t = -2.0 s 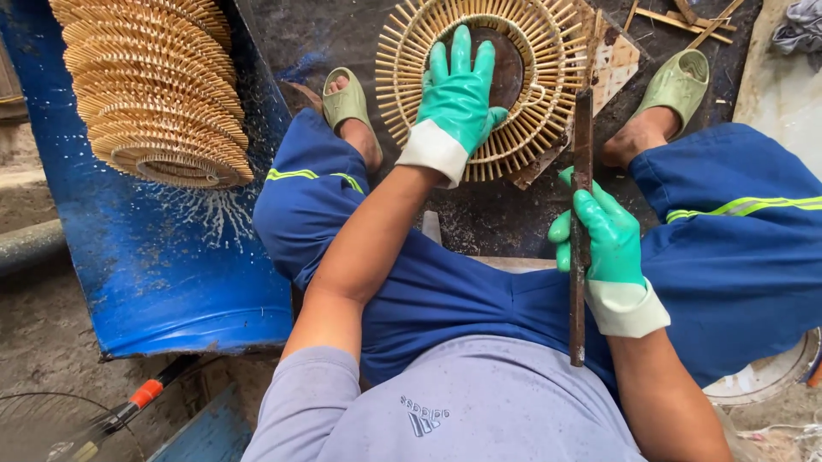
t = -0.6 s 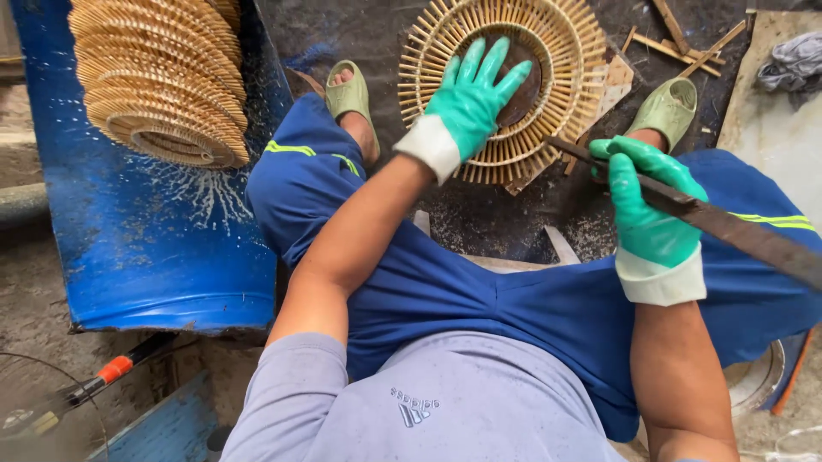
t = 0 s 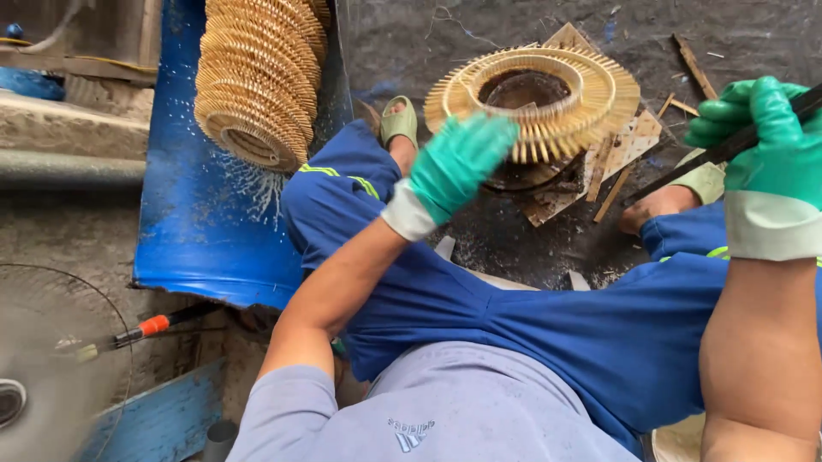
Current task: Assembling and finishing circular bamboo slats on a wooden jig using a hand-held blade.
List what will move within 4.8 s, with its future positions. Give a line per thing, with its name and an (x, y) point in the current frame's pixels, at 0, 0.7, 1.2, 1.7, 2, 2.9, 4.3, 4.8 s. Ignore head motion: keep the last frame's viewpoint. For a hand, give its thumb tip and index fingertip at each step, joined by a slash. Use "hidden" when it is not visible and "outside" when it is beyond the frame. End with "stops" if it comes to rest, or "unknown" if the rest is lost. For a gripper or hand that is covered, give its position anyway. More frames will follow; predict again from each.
long dark metal blade: (732, 145) (622, 107) (617, 97) (604, 98) (658, 169) (591, 231) (595, 217) (593, 224)
spoked bamboo ring: (532, 98) (523, 104) (520, 102) (517, 107) (518, 119) (502, 113) (501, 109) (497, 116)
round wooden turntable jig: (527, 113) (527, 113) (527, 113) (522, 118) (518, 120) (511, 109) (511, 102) (507, 108)
left hand: (482, 161)/(509, 132) (442, 106)/(440, 86) (474, 109)/(464, 57) (515, 158)/(550, 70) (500, 142)/(545, 105) (515, 147)/(520, 76) (499, 147)/(529, 84) (511, 145)/(525, 91)
right hand: (768, 88)/(744, 105) (591, 110)/(600, 115) (587, 102)/(600, 111) (584, 110)/(597, 117) (663, 121)/(662, 115) (600, 203)/(591, 185) (606, 198)/(599, 179) (602, 196)/(593, 178)

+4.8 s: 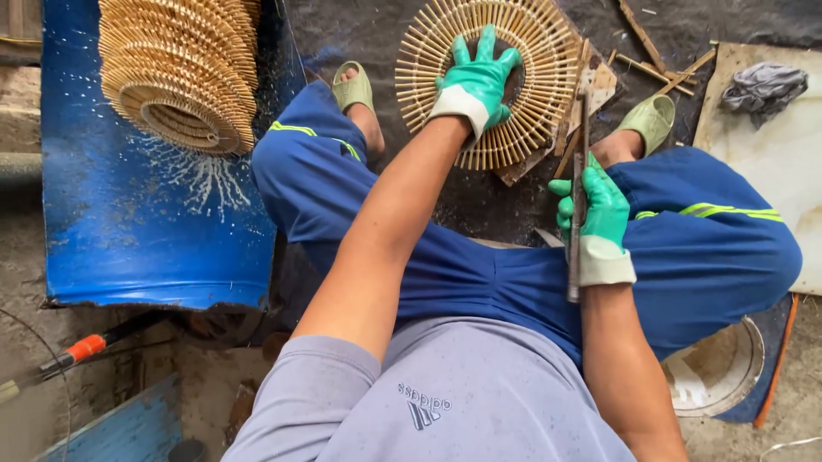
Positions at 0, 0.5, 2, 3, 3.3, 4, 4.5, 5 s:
spoked bamboo ring: (488, 77) (487, 67) (485, 68) (489, 69) (490, 60) (485, 64) stops
round wooden turntable jig: (489, 73) (489, 64) (486, 64) (489, 64) (490, 57) (485, 59) stops
left hand: (502, 110)/(519, 52) (503, 93)/(506, 35) (486, 96)/(506, 36) (493, 91)/(509, 29) (489, 97)/(508, 34) (488, 90)/(508, 39) (489, 79)/(502, 27) (487, 67)/(484, 29)

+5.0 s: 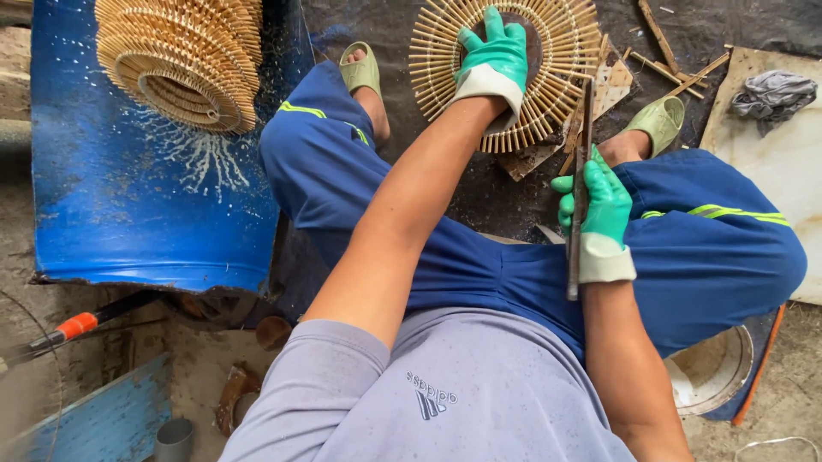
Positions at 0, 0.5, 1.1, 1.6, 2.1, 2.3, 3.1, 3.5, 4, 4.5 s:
long dark metal blade: (581, 189) (572, 174) (587, 182) (589, 180) (590, 183) (590, 186) (592, 180) (592, 180) (595, 189) (598, 186)
left hand: (510, 63)/(511, 24) (505, 59)/(517, 25) (499, 63)/(518, 27) (501, 61)/(521, 27) (492, 73)/(526, 25) (499, 63)/(527, 26) (495, 82)/(535, 27) (517, 62)/(541, 30) (510, 70)/(537, 25) (511, 78)/(542, 35)
right hand: (597, 165)/(591, 146) (580, 164)/(573, 145) (602, 162)/(597, 144) (601, 161)/(594, 143) (600, 160)/(595, 142) (600, 160)/(595, 141) (605, 159)/(601, 140) stops

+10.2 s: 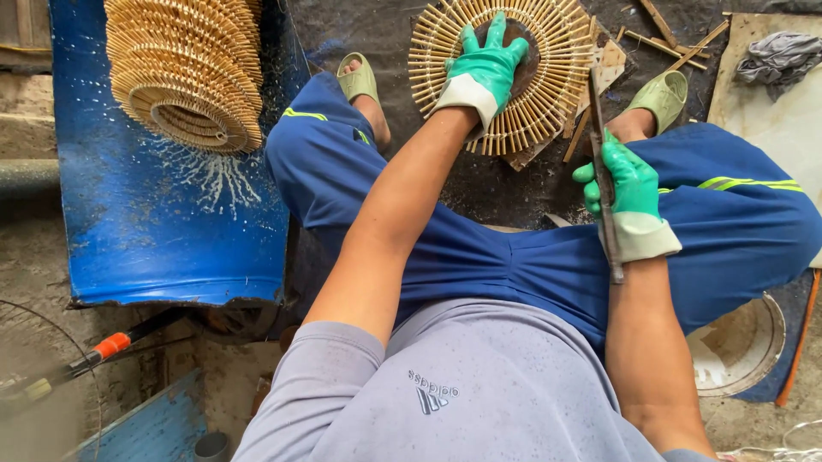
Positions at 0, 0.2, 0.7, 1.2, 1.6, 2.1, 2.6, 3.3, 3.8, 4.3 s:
long dark metal blade: (604, 176) (605, 175) (604, 173) (602, 178) (601, 180) (602, 175) (604, 175) (599, 170) (630, 109) (584, 29)
spoked bamboo ring: (500, 65) (501, 64) (501, 64) (502, 65) (503, 67) (506, 66) (517, 64) (510, 63) (486, 78) (482, 74)
round wooden turntable jig: (500, 60) (501, 58) (502, 57) (503, 58) (504, 60) (508, 59) (520, 59) (512, 58) (474, 79) (474, 79)
left hand: (499, 80)/(521, 50) (496, 88)/(509, 40) (499, 82)/(514, 40) (488, 86)/(516, 41) (502, 95)/(517, 44) (495, 98)/(519, 51) (489, 97)/(520, 43) (493, 91)/(486, 42) (422, 81)/(391, 60) (418, 84)/(422, 76)
right hand: (615, 146)/(601, 138) (617, 146)/(603, 138) (612, 146)/(597, 138) (611, 148)/(597, 138) (608, 148)/(595, 136) (612, 149)/(599, 138) (615, 145)/(601, 134) (615, 142)/(604, 129) (625, 97)/(620, 81) (538, 40)/(553, 21)

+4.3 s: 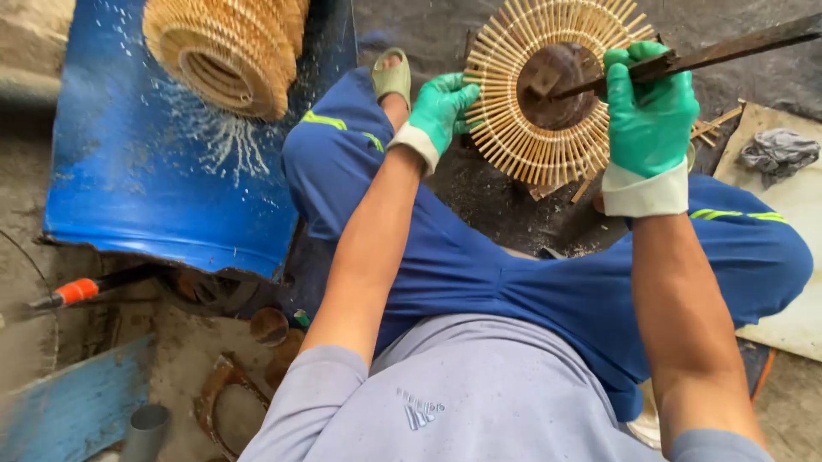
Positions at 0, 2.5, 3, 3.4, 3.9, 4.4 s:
long dark metal blade: (674, 64) hidden hidden hidden (816, 109) (725, 67)
spoked bamboo ring: (560, 86) hidden hidden hidden outside outside
spoked bamboo ring: (213, 71) (255, 61) (267, 72) outside (733, 19) (627, 57)
left hand: (480, 82)/(485, 76) (302, 47)/(252, 47) (238, 93)/(236, 86) (275, 35)/(269, 14) (613, 38)/(653, 13) (574, 83)/(573, 29)

